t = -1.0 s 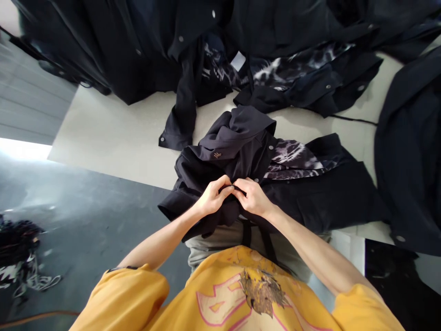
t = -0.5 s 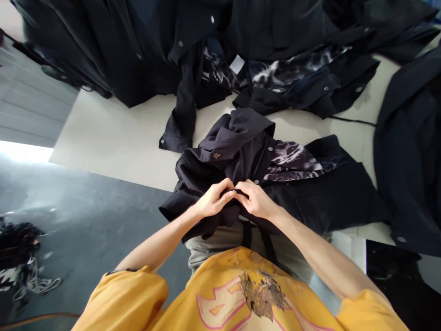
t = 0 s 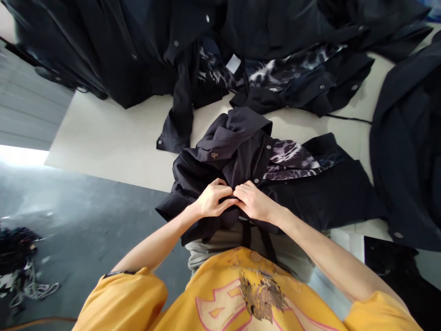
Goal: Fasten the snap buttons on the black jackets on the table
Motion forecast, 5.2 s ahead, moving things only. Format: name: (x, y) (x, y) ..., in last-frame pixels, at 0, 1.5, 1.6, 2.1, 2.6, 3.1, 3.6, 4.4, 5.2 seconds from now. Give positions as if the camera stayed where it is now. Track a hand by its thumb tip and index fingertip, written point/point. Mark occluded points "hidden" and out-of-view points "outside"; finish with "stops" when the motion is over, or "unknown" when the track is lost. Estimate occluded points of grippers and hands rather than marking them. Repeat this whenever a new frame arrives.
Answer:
black jacket with patterned lining: (262, 179) (263, 187) (264, 188) (265, 206) (262, 196) (270, 194) (268, 193) (265, 192) (260, 197)
left hand: (237, 200)/(226, 203) (234, 220)/(232, 219) (230, 221)/(227, 220) (243, 214)/(244, 211) (245, 180)/(240, 181) (263, 209)/(260, 213) (269, 215)/(259, 213) (263, 207)/(252, 210) (259, 209)/(250, 212)
right hand: (233, 199)/(235, 204) (260, 202)/(255, 196) (258, 207)/(256, 202) (267, 225)/(265, 223) (271, 221)/(268, 216) (264, 212)/(263, 208) (262, 209)/(265, 201) (252, 208)/(256, 209) (250, 209)/(253, 206)

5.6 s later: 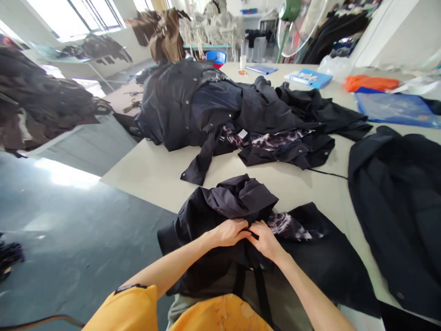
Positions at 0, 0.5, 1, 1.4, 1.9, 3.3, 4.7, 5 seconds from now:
black jacket with patterned lining: (255, 230) (258, 229) (260, 229) (260, 229) (262, 229) (258, 223) (249, 226) (249, 220)
left hand: (250, 234)/(245, 235) (252, 234)/(242, 238) (252, 233)/(244, 237) (252, 232)/(248, 232) (253, 234)/(245, 236) (254, 236)/(253, 236) (227, 244)/(229, 238) (230, 228)/(229, 226)
right hand: (245, 232)/(247, 236) (246, 234)/(246, 238) (246, 233)/(246, 237) (247, 231)/(246, 233) (252, 238)/(245, 230) (256, 239)/(254, 236) (255, 229)/(256, 233) (256, 223)/(255, 225)

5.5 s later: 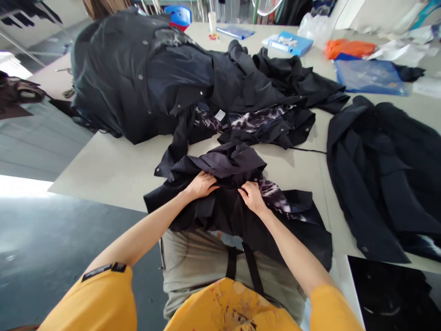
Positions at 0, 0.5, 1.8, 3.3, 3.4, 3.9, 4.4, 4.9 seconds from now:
black jacket with patterned lining: (234, 195) (235, 188) (235, 208) (242, 201) (239, 202) (232, 192) (231, 181) (232, 179)
left hand: (219, 186)/(215, 185) (217, 180)/(216, 180) (226, 149)/(226, 155) (247, 229)/(252, 209) (240, 233)/(245, 214) (217, 198)/(218, 197) (236, 180)/(240, 170) (258, 181)/(256, 185)
right hand: (240, 189)/(240, 192) (244, 181)/(244, 183) (288, 231)/(287, 227) unknown

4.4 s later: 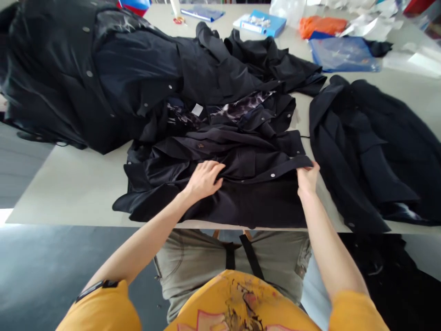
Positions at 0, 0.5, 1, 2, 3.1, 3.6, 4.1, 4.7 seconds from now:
black jacket with patterned lining: (217, 179) (217, 178) (213, 184) (210, 188) (213, 191) (209, 190) stops
left hand: (221, 178)/(224, 167) (243, 176)/(243, 180) (244, 176)/(245, 177) (242, 203)/(247, 202) (244, 219)/(241, 210) (240, 217)/(236, 212) (239, 217)/(237, 213) (236, 215)/(235, 209)
right hand: (298, 164)/(308, 161) (256, 191)/(253, 185) (253, 201)/(249, 202) (250, 210)/(247, 209) (242, 211)/(243, 213) (240, 212)/(241, 213) stops

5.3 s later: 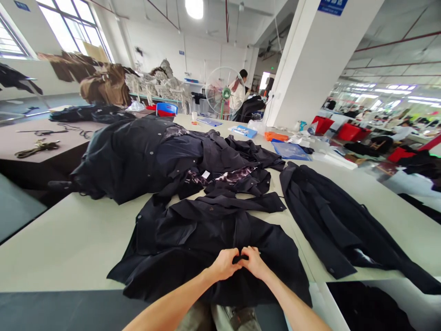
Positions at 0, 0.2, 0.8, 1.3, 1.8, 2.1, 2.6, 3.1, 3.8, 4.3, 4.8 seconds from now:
black jacket with patterned lining: (210, 244) (210, 243) (210, 244) (214, 245) (212, 246) (216, 247) (221, 248) stops
left hand: (240, 265)/(239, 261) (240, 265)/(240, 259) (241, 262)/(239, 256) (241, 260)/(240, 261) (245, 264)/(238, 268) (244, 259)/(243, 264) (249, 268)/(245, 268) (249, 267)/(245, 267) (238, 267)/(242, 264) stops
right hand: (241, 260)/(241, 260) (241, 260)/(241, 259) (241, 257)/(242, 257) (243, 248)/(247, 259) (248, 257)/(246, 261) (250, 256)/(246, 254) (251, 264)/(246, 263) (249, 266)/(245, 263) (247, 266)/(244, 264) (244, 266)/(244, 269) (245, 265)/(245, 269)

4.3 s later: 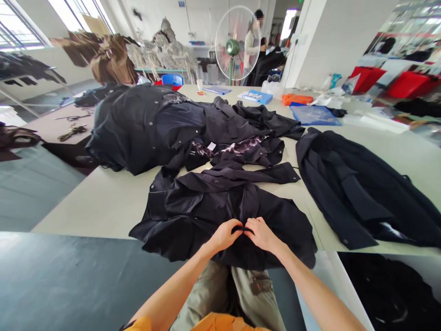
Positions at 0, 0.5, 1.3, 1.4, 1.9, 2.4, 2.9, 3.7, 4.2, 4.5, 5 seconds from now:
black jacket with patterned lining: (225, 213) (226, 214) (221, 211) (220, 212) (217, 216) (222, 215) (220, 215) (219, 216) stops
left hand: (241, 231)/(244, 228) (242, 231)/(243, 229) (238, 231)/(239, 229) (233, 232)/(235, 230) (263, 239)/(265, 236) (268, 220)/(266, 224) (266, 223)/(266, 224) (271, 237)/(274, 238) (270, 242)/(274, 242) (269, 243)/(273, 244) (274, 252)/(271, 246)
right hand: (246, 230)/(245, 233) (247, 230)/(246, 234) (244, 230)/(244, 232) (254, 229)/(252, 229) (275, 261)/(270, 259) (270, 235)/(267, 227) (275, 253)/(267, 249) (279, 253)/(275, 247) (277, 250)/(272, 246) (277, 253)/(274, 247) (275, 247)/(272, 242)

